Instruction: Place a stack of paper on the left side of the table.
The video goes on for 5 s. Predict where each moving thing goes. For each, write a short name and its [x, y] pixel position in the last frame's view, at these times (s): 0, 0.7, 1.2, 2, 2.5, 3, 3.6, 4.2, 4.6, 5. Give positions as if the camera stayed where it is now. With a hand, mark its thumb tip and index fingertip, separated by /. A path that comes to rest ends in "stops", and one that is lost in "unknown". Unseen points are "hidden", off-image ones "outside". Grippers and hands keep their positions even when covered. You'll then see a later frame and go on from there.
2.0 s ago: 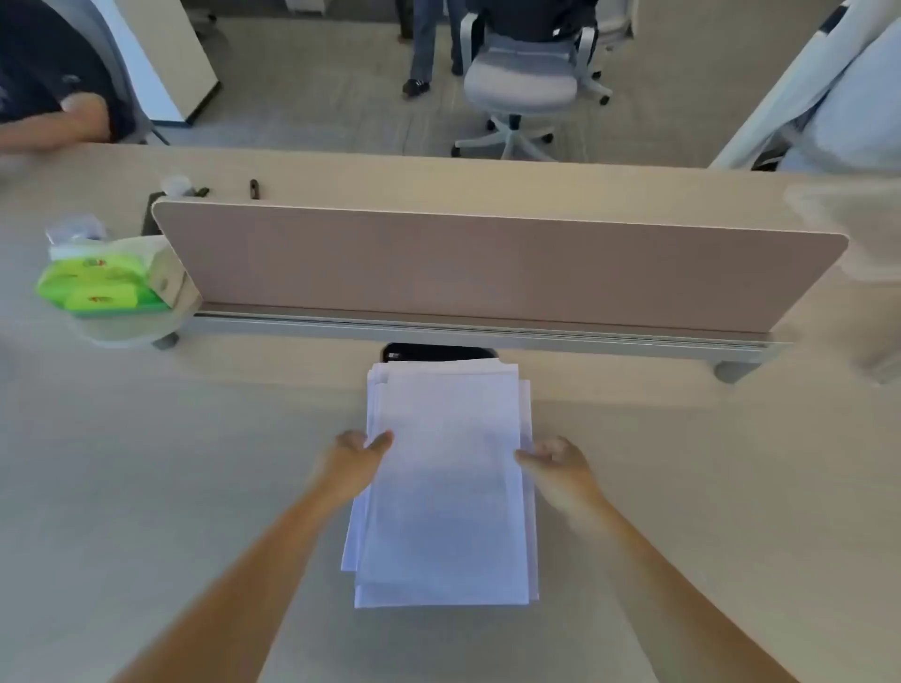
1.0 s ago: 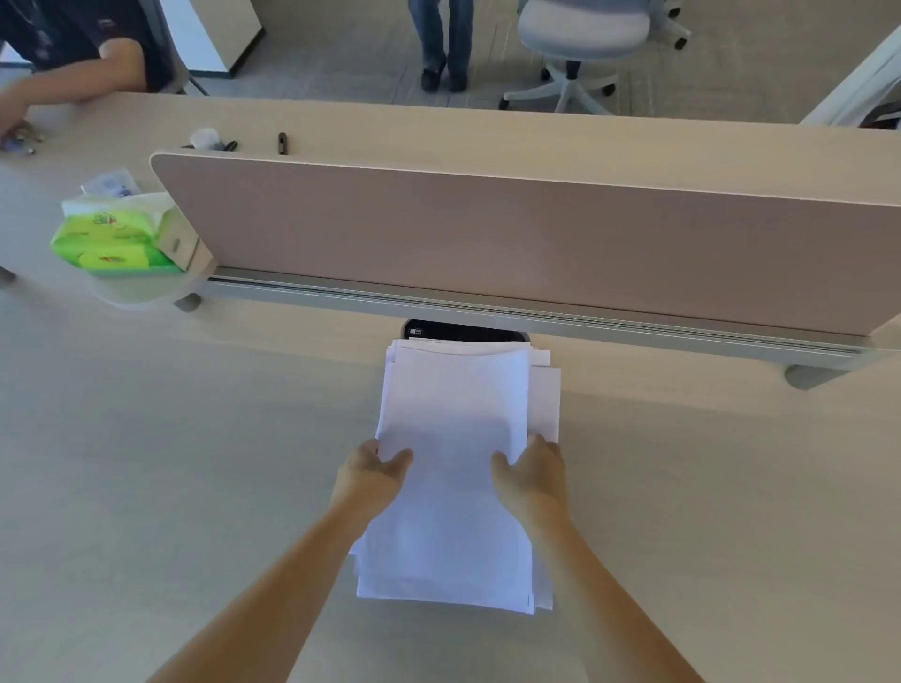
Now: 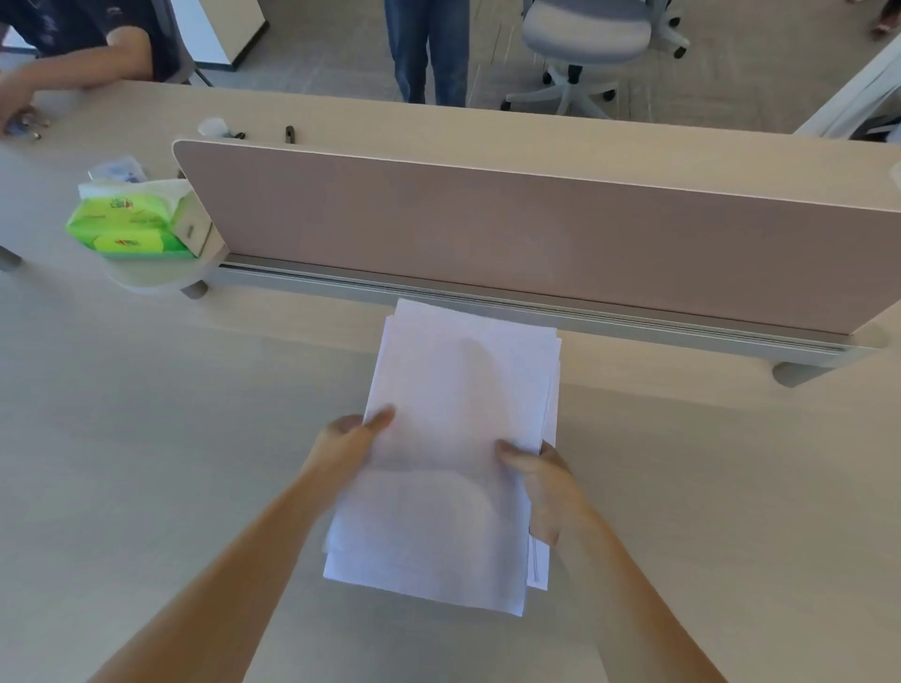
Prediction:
stack of white paper: [443, 458] [171, 459] [33, 550] outside [5, 604] outside outside outside outside outside
left hand: [393, 410]/[390, 430] [105, 474]/[97, 500] outside outside outside outside outside outside outside outside
right hand: [491, 449]/[484, 439] [232, 486]/[217, 485] [88, 568]/[73, 558] [23, 606]/[23, 588] [11, 611]/[29, 575] outside outside outside outside outside

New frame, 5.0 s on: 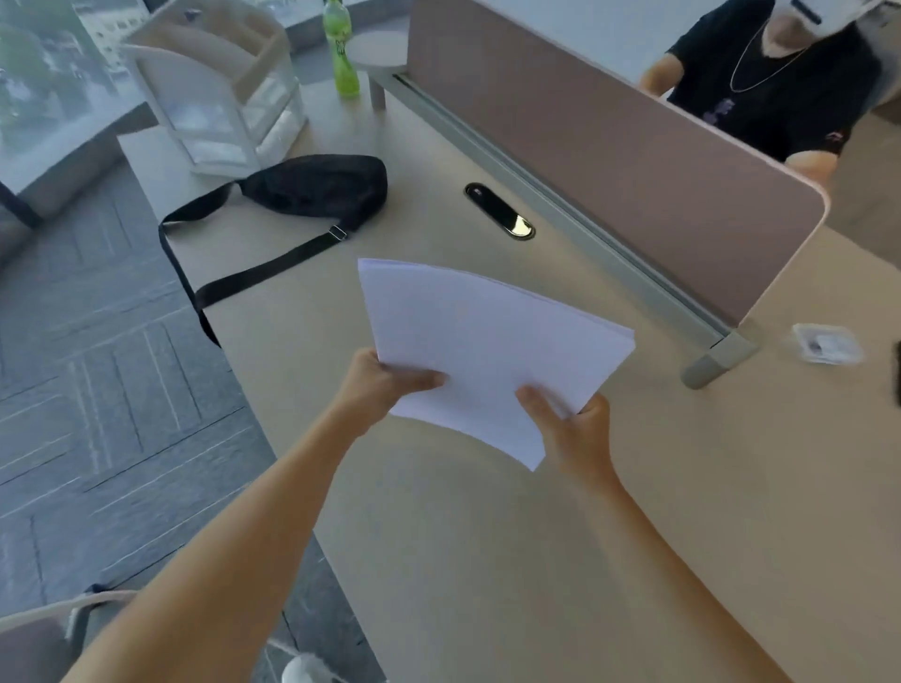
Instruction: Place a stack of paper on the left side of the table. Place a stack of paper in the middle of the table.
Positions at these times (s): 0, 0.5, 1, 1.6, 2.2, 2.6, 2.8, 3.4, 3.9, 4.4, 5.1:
stack of white paper: [486, 355] [496, 356] [487, 296] [437, 269] [433, 259] [435, 252] [429, 244] [429, 244] hidden hidden hidden
left hand: [447, 383]/[435, 364] [453, 381]/[444, 365] [466, 281]/[447, 280] [381, 231]/[356, 248] [369, 221]/[363, 234] [379, 223]/[358, 231] [406, 225]/[392, 225] outside unknown
right hand: [514, 387]/[523, 383] [526, 372]/[531, 365] [537, 325]/[525, 321] [458, 290]/[453, 284] [444, 271]/[439, 271] [480, 276]/[476, 283] [512, 300]/[507, 309] outside unknown

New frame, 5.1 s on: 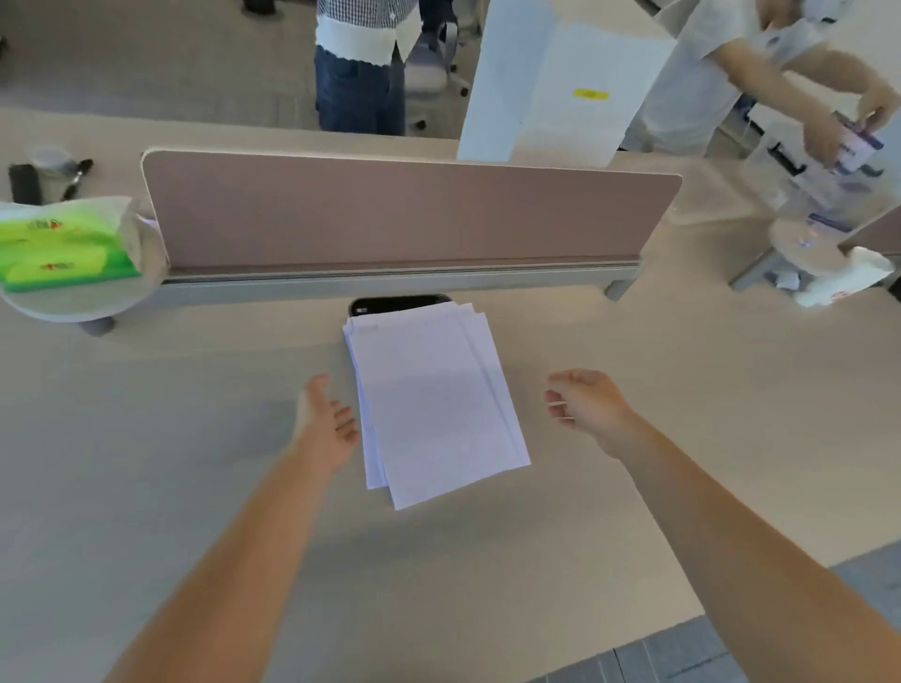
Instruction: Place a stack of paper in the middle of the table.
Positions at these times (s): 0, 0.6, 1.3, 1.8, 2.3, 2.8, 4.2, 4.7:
stack of white paper: [434, 401] [434, 401] [439, 397] [427, 396] [440, 394] [433, 399] [310, 416] [165, 594]
left hand: [333, 373]/[352, 396] [408, 372]/[379, 395] [409, 380]/[387, 385] [410, 381]/[382, 389] [397, 383]/[366, 399] [404, 384]/[371, 390] [243, 445]/[250, 461] [98, 660]/[73, 613]
right hand: [544, 382]/[547, 384] [484, 376]/[492, 375] [473, 378]/[494, 366] [451, 373]/[463, 359] [484, 342]/[466, 362] [470, 374]/[480, 368] [370, 408]/[365, 382] [239, 558]/[248, 530]

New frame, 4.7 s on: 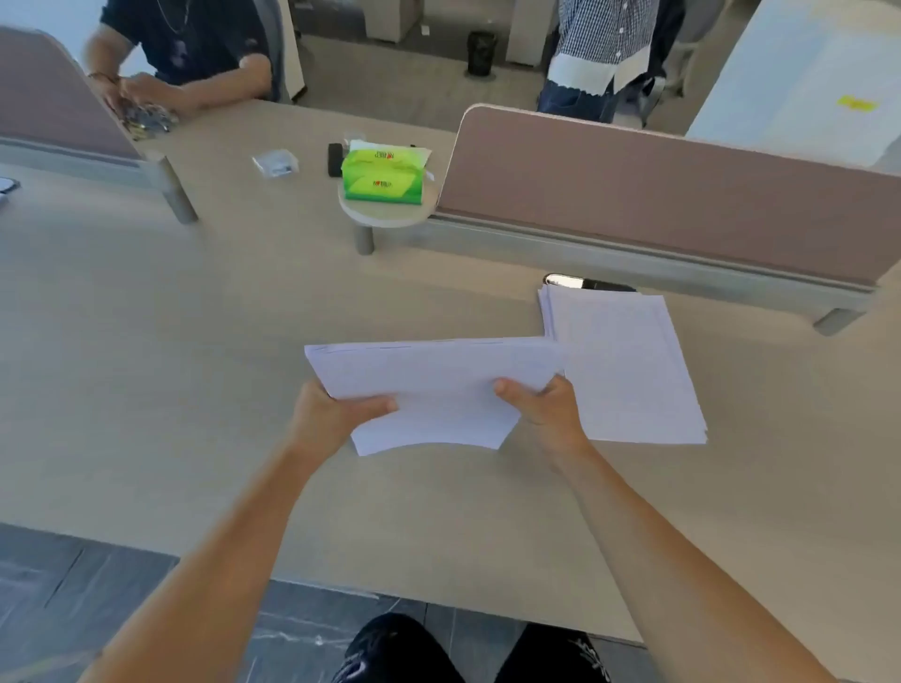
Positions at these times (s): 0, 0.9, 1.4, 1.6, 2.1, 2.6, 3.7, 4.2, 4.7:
stack of white paper: [434, 391] [401, 398] [408, 397] [413, 385] [414, 369] [360, 333] [60, 293] [104, 288] [150, 288]
left hand: [399, 406]/[389, 372] [356, 387]/[352, 371] [374, 387]/[364, 366] [379, 371]/[368, 360] [385, 362]/[366, 357] [289, 288]/[300, 303] outside/[5, 323] [53, 285]/[64, 297] [102, 280]/[102, 293]
right hand: [487, 385]/[498, 368] [445, 394]/[456, 370] [441, 398]/[455, 372] [453, 379]/[459, 357] [460, 363]/[466, 353] [412, 259]/[408, 267] [154, 246]/[154, 267] [171, 275]/[169, 290] [206, 281]/[201, 295]

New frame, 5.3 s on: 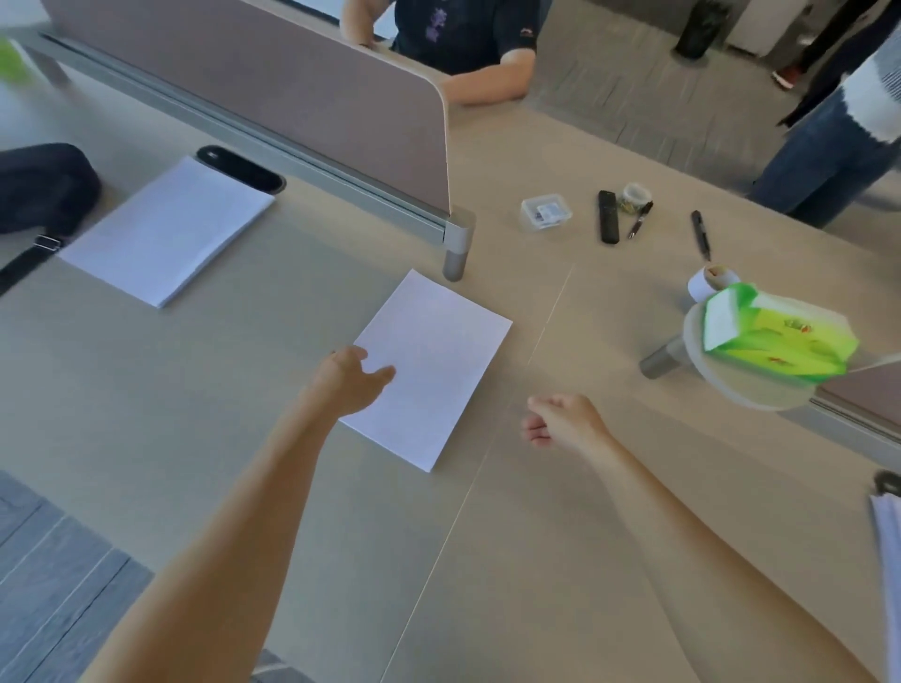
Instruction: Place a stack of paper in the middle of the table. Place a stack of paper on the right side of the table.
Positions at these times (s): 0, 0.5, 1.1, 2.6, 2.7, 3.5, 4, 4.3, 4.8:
stack of white paper: [890, 563] [890, 563] [890, 563] [890, 563] [890, 563] [890, 563] [890, 563] [875, 611] [844, 601]
left hand: [390, 370]/[361, 356] [662, 562]/[619, 523] [536, 482]/[520, 508] [398, 395]/[364, 384] [449, 406]/[412, 391] outside outside outside outside
right hand: [530, 401]/[530, 413] [819, 582]/[812, 598] [704, 524]/[684, 550] [531, 436]/[518, 455] [584, 455]/[572, 475] outside outside outside outside

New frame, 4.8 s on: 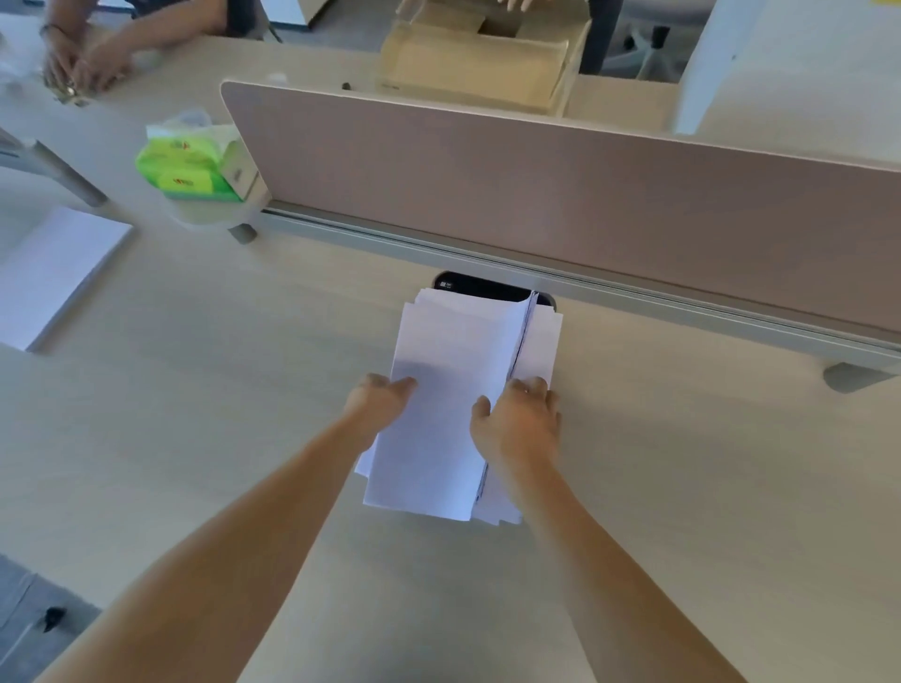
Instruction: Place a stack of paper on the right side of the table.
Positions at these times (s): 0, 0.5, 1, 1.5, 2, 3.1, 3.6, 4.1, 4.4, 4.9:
stack of white paper: [445, 401] [451, 405] [446, 403] [449, 404] [448, 403] [279, 369] [177, 424] [143, 436] [166, 434] [183, 433]
left hand: [410, 381]/[394, 399] [414, 387]/[397, 402] [415, 389]/[397, 399] [417, 390]/[395, 400] [417, 391]/[400, 400] [178, 399]/[178, 403] [66, 458]/[74, 448] [1, 459]/[17, 435] [31, 454]/[69, 439] [82, 452]/[68, 448]
right hand: [487, 394]/[510, 396] [486, 401]/[525, 397] [483, 394]/[521, 384] [480, 402]/[536, 374] [488, 386]/[521, 377] [285, 402]/[284, 405] [146, 470]/[138, 465] [88, 469]/[93, 455] [100, 468]/[109, 454] [128, 469]/[131, 459]

